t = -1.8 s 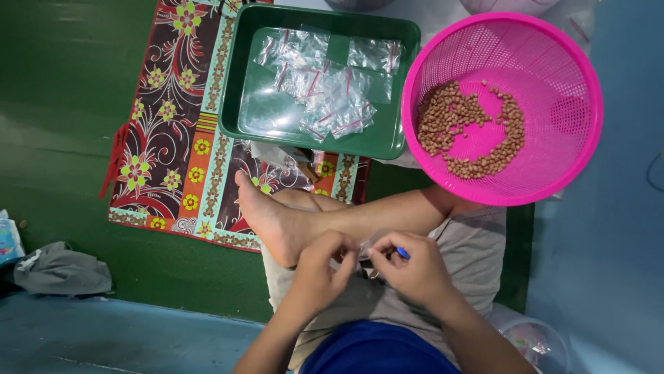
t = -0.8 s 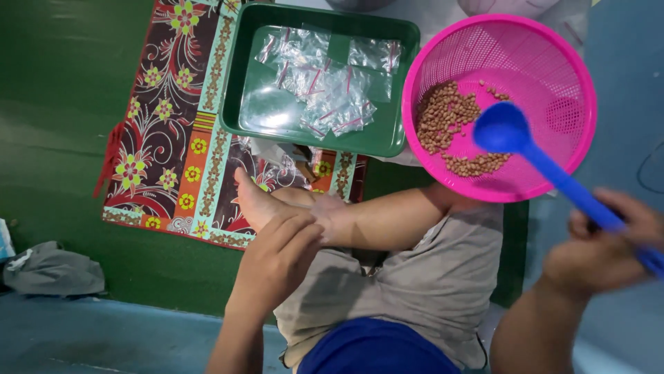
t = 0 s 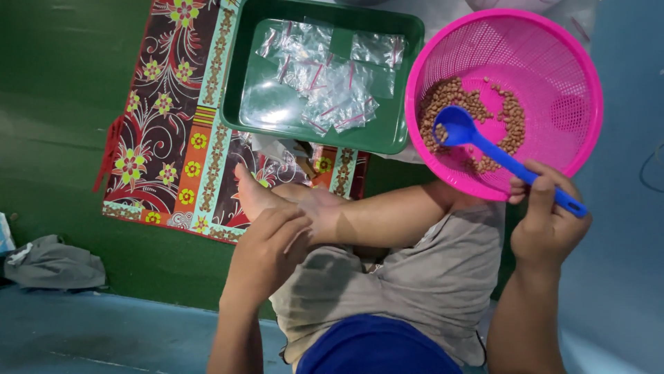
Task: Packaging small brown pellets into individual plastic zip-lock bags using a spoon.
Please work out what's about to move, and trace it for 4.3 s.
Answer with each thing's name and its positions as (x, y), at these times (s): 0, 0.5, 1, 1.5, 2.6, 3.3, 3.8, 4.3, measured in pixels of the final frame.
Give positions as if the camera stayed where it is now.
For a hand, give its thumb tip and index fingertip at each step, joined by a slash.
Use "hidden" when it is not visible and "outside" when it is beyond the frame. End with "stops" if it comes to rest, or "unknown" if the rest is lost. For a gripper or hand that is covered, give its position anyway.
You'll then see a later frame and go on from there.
blue plastic spoon: (508, 162) (520, 150) (521, 151) (497, 168) (436, 256) (410, 249) (410, 252) (417, 249)
small clear zip-lock bag: (320, 208) (316, 213) (317, 218) (325, 200) (339, 226) (359, 251) stops
left hand: (310, 237)/(310, 220) (308, 234)/(307, 222) (308, 234)/(307, 222) (314, 214)/(314, 201) (346, 231)/(335, 225) (358, 245)/(356, 235) (356, 246)/(354, 243) (357, 247)/(354, 245)
right hand: (543, 177)/(529, 166) (551, 179)/(544, 162) (551, 181)/(546, 164) (546, 202)/(535, 186) (410, 229)/(410, 227) (367, 243)/(365, 238) (368, 244)/(366, 242) (372, 244)/(370, 239)

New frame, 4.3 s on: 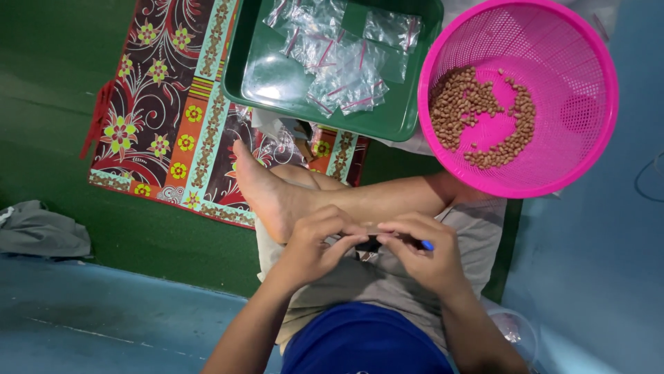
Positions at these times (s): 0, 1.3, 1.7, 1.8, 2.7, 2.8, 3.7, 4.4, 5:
blue plastic spoon: (426, 245) (661, 43) (496, 249) (465, 253) (471, 261) (473, 261) (420, 244) (427, 250) (419, 253)
small clear zip-lock bag: hidden hidden hidden hidden hidden (344, 107) (373, 246) (374, 237) (377, 256)
left hand: (366, 239)/(363, 237) (352, 204)/(341, 195) (347, 201)/(340, 193) (343, 177)/(341, 171) (345, 110)/(340, 105) (349, 104)/(341, 101) (372, 261)/(357, 242) (352, 227)/(342, 200) (370, 253)/(374, 249)
right hand: (380, 237)/(379, 232) outside (446, 255)/(443, 229) (434, 268)/(435, 257) (413, 237)/(426, 257) (414, 238)/(427, 258) (389, 249)/(384, 245) (397, 238)/(395, 228) (385, 253)/(385, 247)

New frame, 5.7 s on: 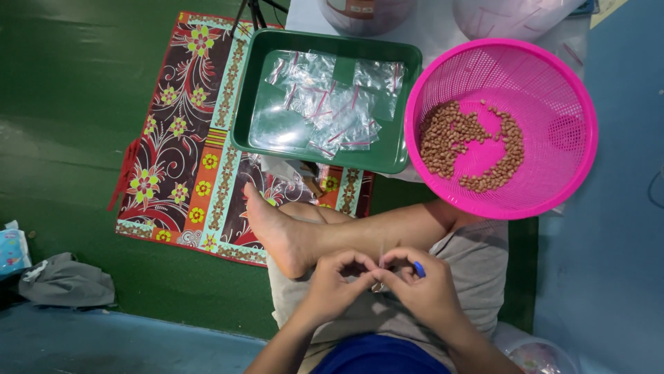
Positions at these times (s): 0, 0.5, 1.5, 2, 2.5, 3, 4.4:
blue plastic spoon: (419, 270) (418, 270) (411, 264) (410, 262) (418, 263) (427, 272) (505, 202)
small clear zip-lock bag: (379, 278) (378, 276) (380, 274) (370, 261) (372, 258) (380, 269) (354, 247)
left hand: (376, 278)/(376, 275) (374, 272)/(376, 269) (369, 290)/(384, 266) (357, 266)/(361, 252) (367, 274)/(374, 256) (369, 282)/(379, 263) (348, 256)/(349, 246)
right hand: (380, 277)/(384, 265) (386, 271)/(385, 264) (392, 278)/(396, 274) (381, 273)/(383, 251) (378, 273)/(383, 256) (393, 258)/(394, 252) (528, 206)/(520, 202)

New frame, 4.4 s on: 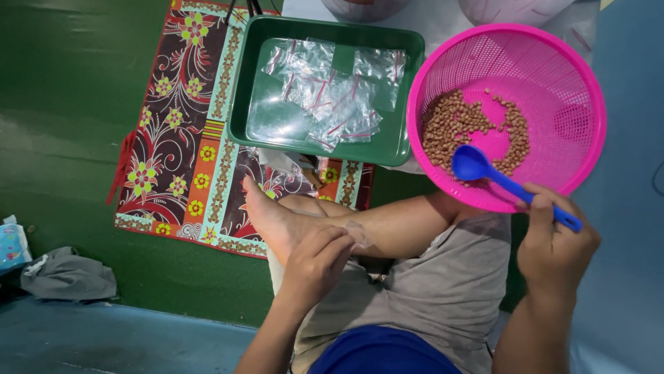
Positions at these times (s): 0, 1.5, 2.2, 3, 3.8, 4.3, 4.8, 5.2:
blue plastic spoon: (515, 189) (507, 171) (513, 167) (514, 165) (514, 168) (521, 185) (441, 224) (391, 240)
small clear zip-lock bag: (358, 237) (356, 237) (356, 236) (356, 235) (357, 237) (357, 233) (348, 210) (342, 206)
left hand: (352, 246)/(352, 236) (352, 248)/(351, 237) (352, 248)/(351, 237) (352, 248)/(354, 236) (353, 248)/(353, 238) (349, 246)/(349, 232) (353, 219)/(333, 202) (344, 213)/(323, 197)
right hand: (539, 194)/(531, 189) (530, 191)/(529, 176) (535, 188)/(533, 173) (536, 191)/(536, 174) (536, 192)/(536, 175) (566, 226)/(556, 202) (494, 276)/(479, 243) (414, 295)/(410, 277)

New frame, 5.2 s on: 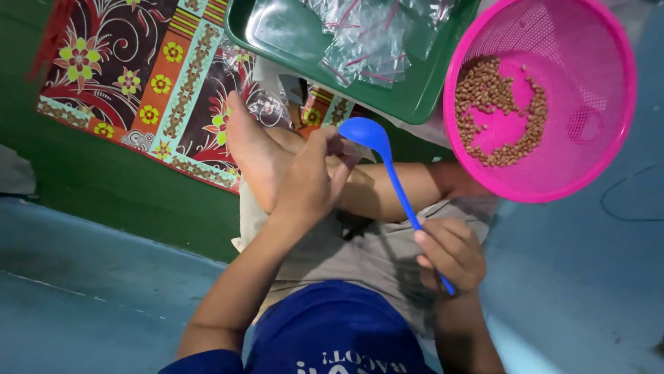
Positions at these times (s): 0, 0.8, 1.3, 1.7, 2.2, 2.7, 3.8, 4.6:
blue plastic spoon: (402, 197) (435, 233) (437, 238) (430, 242) (515, 232) (614, 148) (455, 224) (452, 222)
small clear zip-lock bag: (355, 152) (390, 217) (386, 218) (383, 221) hidden hidden hidden hidden
left hand: (354, 159)/(337, 137) (382, 220)/(375, 215) (388, 221)/(383, 212) (379, 220)/(376, 219) (356, 190)/(353, 161) (362, 186)/(340, 163) (365, 65)/(361, 37) (351, 67)/(352, 64)
right hand: (414, 254)/(413, 236) (393, 228)/(400, 201) (391, 222)/(394, 218) (385, 224)/(388, 221) (617, 228)/(597, 218) outside (377, 209)/(394, 225) (381, 206)/(395, 223)

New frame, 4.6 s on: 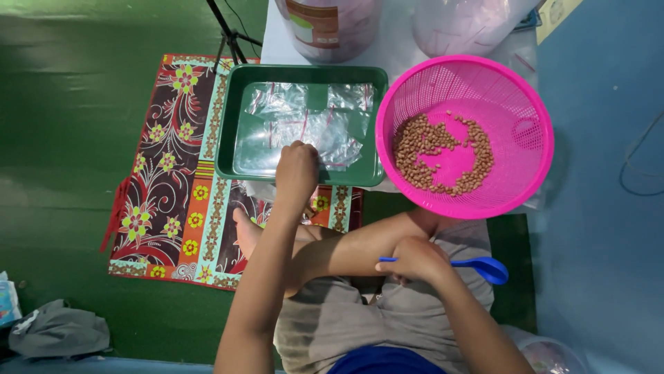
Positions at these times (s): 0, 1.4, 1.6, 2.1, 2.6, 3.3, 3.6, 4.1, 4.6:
blue plastic spoon: (448, 264) (447, 268) (444, 275) (410, 278) (399, 267) (404, 272) (394, 273) (390, 272) (415, 280)
small clear zip-lock bag: hidden (312, 179) (349, 228) (371, 284) (365, 279) (362, 285) (361, 284) (363, 281) (368, 285)
left hand: (314, 161)/(314, 159) (304, 166)/(309, 171) (338, 221)/(342, 228) (352, 262)/(358, 253) (354, 275)/(356, 271) (351, 276)/(353, 271) (360, 285)/(356, 285) (357, 273)/(352, 270) (363, 280)/(368, 280)
right hand: (377, 267)/(396, 279) (374, 272)/(395, 284) (386, 268)/(390, 279) (373, 268)/(375, 261) (373, 283)/(374, 270) (373, 286)/(378, 278) (362, 291)/(367, 277) (368, 278)/(372, 277) (373, 278)/(381, 280)

